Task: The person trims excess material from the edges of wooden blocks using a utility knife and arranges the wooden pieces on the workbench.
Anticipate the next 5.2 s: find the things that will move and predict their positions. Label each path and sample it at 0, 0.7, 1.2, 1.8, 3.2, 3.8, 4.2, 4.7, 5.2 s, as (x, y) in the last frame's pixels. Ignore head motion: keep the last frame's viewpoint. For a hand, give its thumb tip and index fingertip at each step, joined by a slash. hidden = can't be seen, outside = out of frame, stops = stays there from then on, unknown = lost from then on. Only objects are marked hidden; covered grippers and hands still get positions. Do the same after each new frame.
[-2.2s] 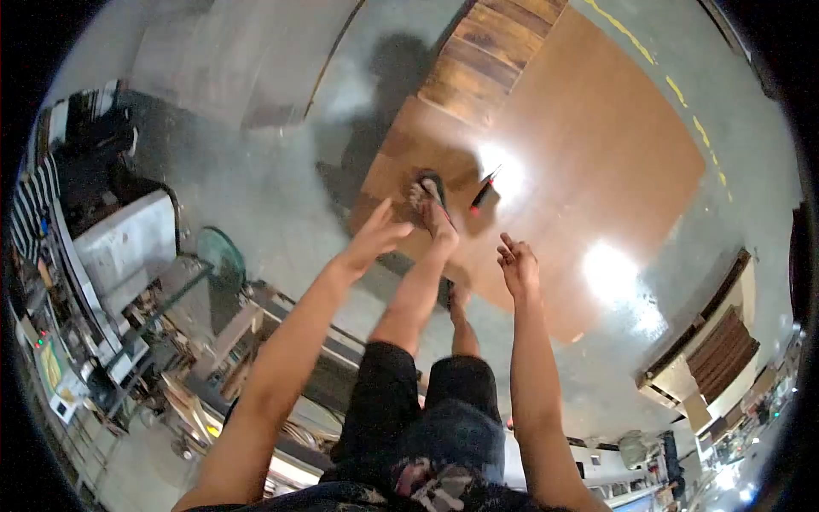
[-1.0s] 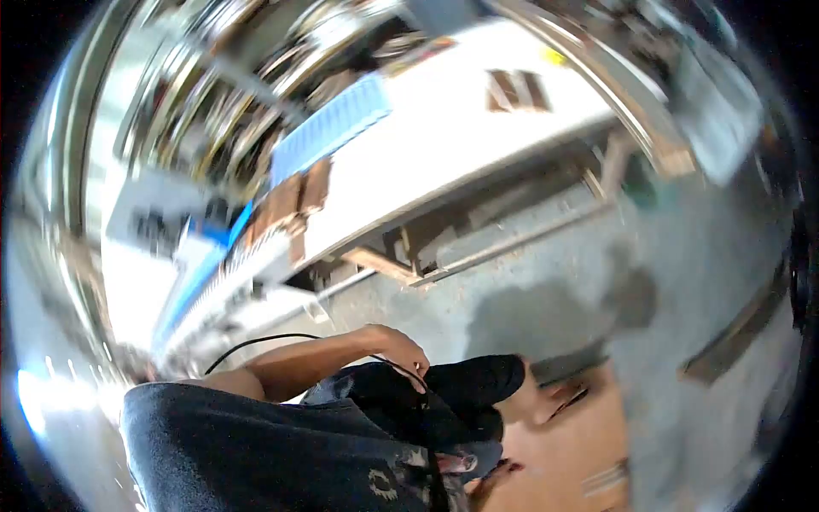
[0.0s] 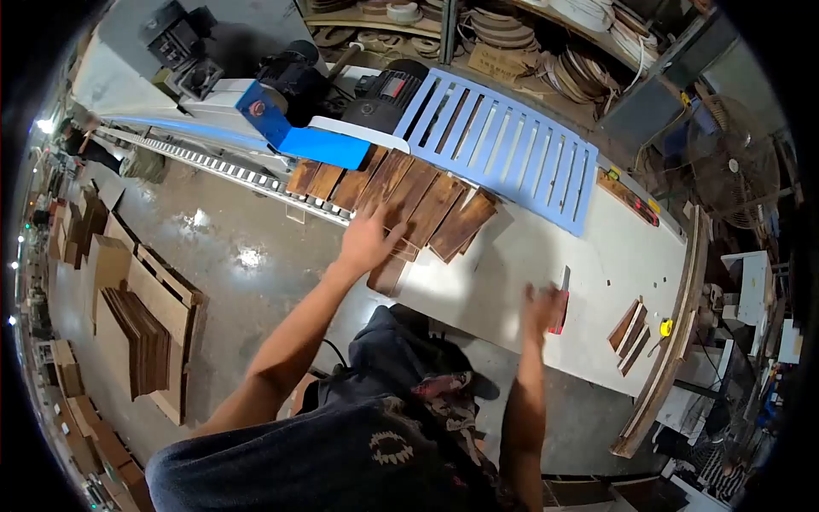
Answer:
red and black utility knife: (561, 307) (559, 307) (559, 307) (559, 307) (559, 307) (559, 307) (565, 301) (594, 334) (594, 334)
stack of brown wooden blocks: (461, 224) (466, 228) (439, 217) (458, 216) (514, 298) (520, 303) (521, 310) (562, 357) (558, 352)
left hand: (406, 229)/(391, 204) (422, 203)/(407, 177) (410, 208)/(399, 179) (424, 222)/(414, 200) (525, 289)/(520, 286) (511, 329)/(534, 282) (492, 317)/(534, 289) (542, 344)/(582, 356) (538, 330)/(576, 316)
right hand: (529, 284)/(550, 283) (463, 224)/(479, 223) (433, 211)/(446, 212) (462, 211)/(461, 212) (518, 303)/(511, 302) (487, 336)/(503, 331) (565, 320)/(573, 311) (519, 407)/(549, 411) (522, 378)/(560, 387)

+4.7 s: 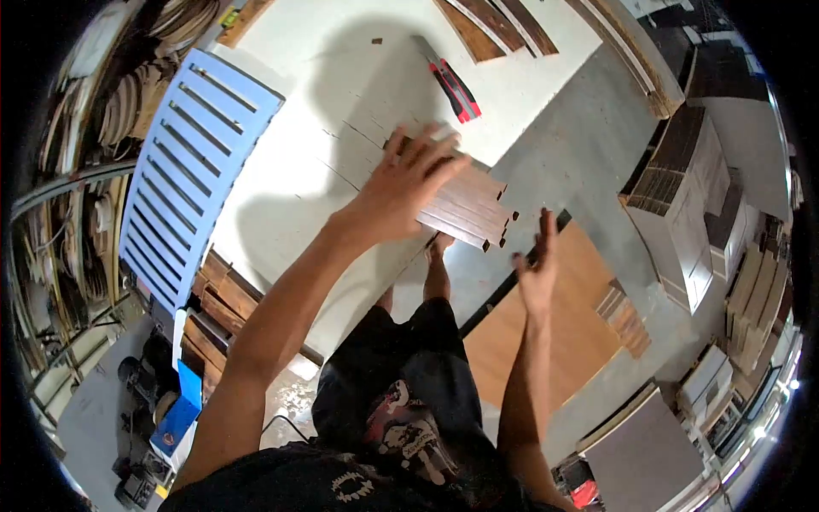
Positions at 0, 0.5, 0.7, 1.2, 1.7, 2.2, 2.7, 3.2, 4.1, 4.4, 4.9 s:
red and black utility knife: (453, 87) (453, 87) (453, 87) (453, 87) (453, 87) (550, 178) (508, 223) (514, 195) (470, 277) (474, 270) (479, 272)
left hand: (422, 209)/(467, 152) (396, 209)/(393, 134) (400, 207)/(383, 134) (396, 205)/(373, 133) (428, 233)/(438, 140) (462, 246)/(492, 163) (460, 236)/(486, 168) (467, 218)/(484, 168) (459, 231)/(494, 175) stops
right hand: (519, 254)/(550, 212) (469, 251)/(513, 194) (473, 248)/(520, 194) (474, 237)/(509, 200) (491, 109)/(495, 89) (545, 175)/(549, 149) (528, 212)/(521, 190) (503, 198)/(529, 193) (466, 273)/(480, 264) (473, 262)/(481, 261) (478, 260)/(485, 264)

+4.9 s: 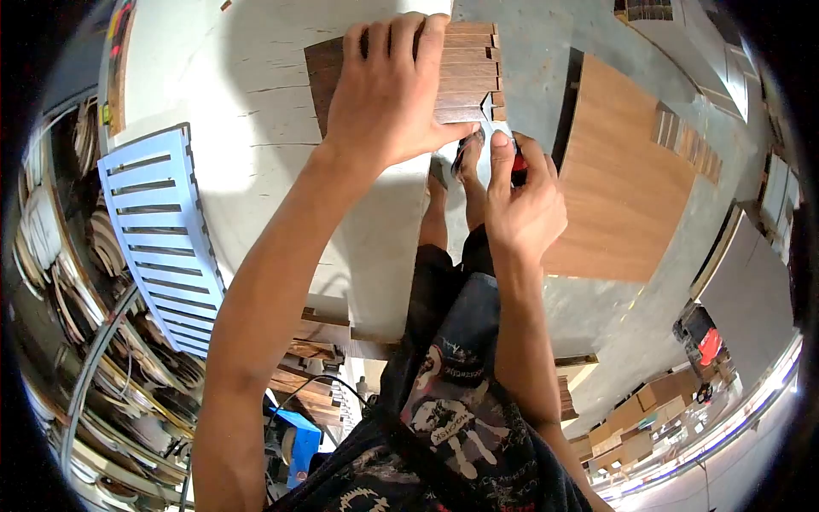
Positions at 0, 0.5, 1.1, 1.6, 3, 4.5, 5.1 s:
red and black utility knife: (512, 154) (522, 148) (522, 139) (526, 119) (548, 45) (675, 252) (418, 122)
stack of brown wooden blocks: (407, 79) (406, 77) (405, 79) (405, 80) (410, 82) (509, 311) (356, 104)
left hand: (462, 116)/(444, 20) (463, 121)/(449, 15) (460, 115)/(444, 21) (457, 114)/(443, 21) (457, 121)/(448, 27) (515, 220)/(496, 194) (309, 6)/outside
right hand: (500, 138)/(513, 139) (507, 129)/(518, 133) (504, 117)/(516, 124) (506, 101)/(517, 111) (508, 30)/(522, 34) (623, 344)/(612, 311) (454, 134)/(399, 87)

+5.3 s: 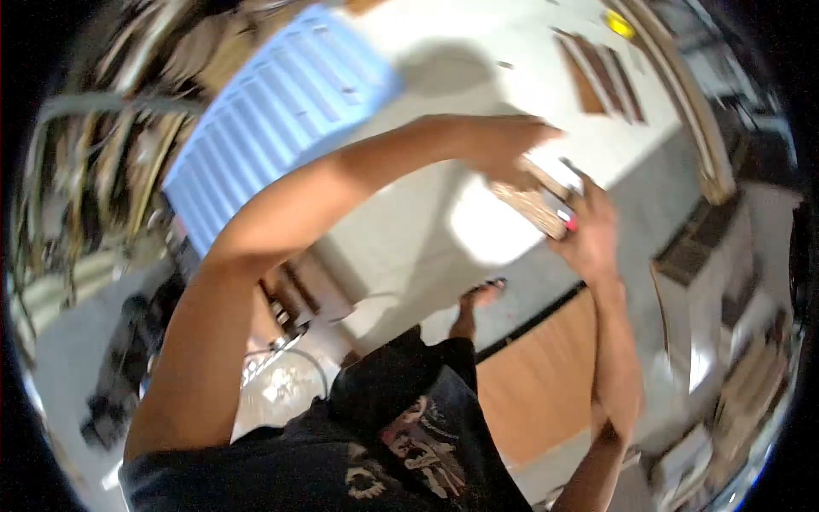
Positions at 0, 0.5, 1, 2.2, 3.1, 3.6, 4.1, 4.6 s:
red and black utility knife: (567, 220) (652, 262) (580, 275) (578, 256) (587, 251) (597, 240) (618, 232) (601, 236)
stack of brown wooden blocks: (534, 192) (557, 194) stops
left hand: (523, 187)/(558, 136) (547, 208)/(580, 154) (558, 241)/(598, 181) (554, 229)/(594, 182) stops
right hand: (559, 235)/(572, 196) (628, 243)/(650, 238) (574, 274)/(588, 263) (580, 247)/(583, 245) (589, 235)/(589, 237) (599, 222)/(598, 226) (617, 222)/(616, 227) (601, 217)/(602, 220)

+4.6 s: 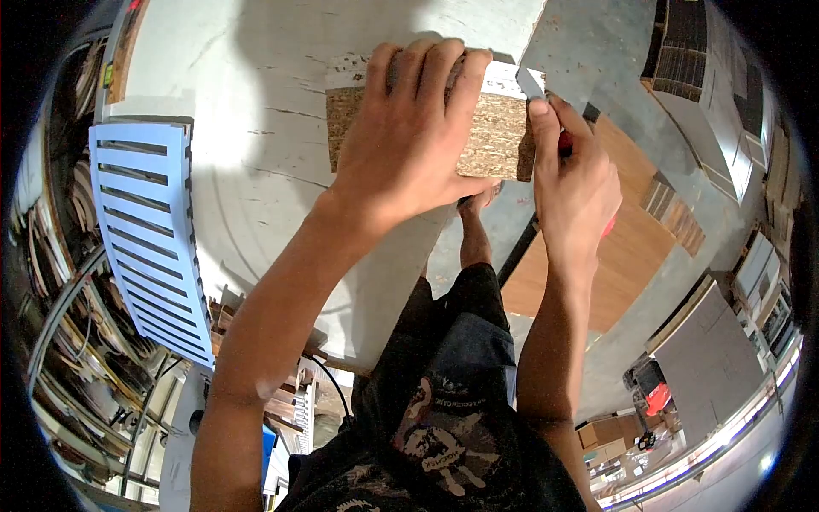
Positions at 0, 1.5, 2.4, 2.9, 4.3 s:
red and black utility knife: (559, 134) (567, 239) (696, 308) (647, 210) (634, 208)
stack of brown wooden blocks: (435, 118) (567, 222) (715, 301) (674, 200) (652, 198)
left hand: (479, 171)/(484, 62) (523, 230)/(571, 156) (711, 315)/(706, 278) (674, 200)/(662, 186) (653, 198)/(647, 191)
right hand: (543, 106)/(550, 101) (586, 166)/(532, 183) (703, 302)/(697, 293) (648, 208)/(647, 206) (646, 208)/(639, 203)

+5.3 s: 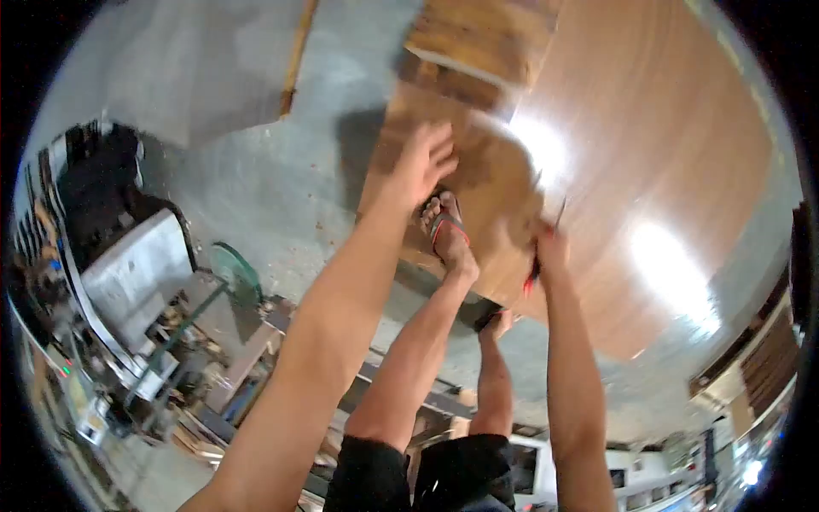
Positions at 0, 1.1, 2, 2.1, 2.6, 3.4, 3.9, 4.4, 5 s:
red and black utility knife: (537, 262) outside outside outside outside outside outside outside outside
left hand: (441, 128)/(435, 122) outside outside outside outside outside outside outside outside
right hand: (535, 218)/(529, 227) outside outside outside outside outside outside outside outside

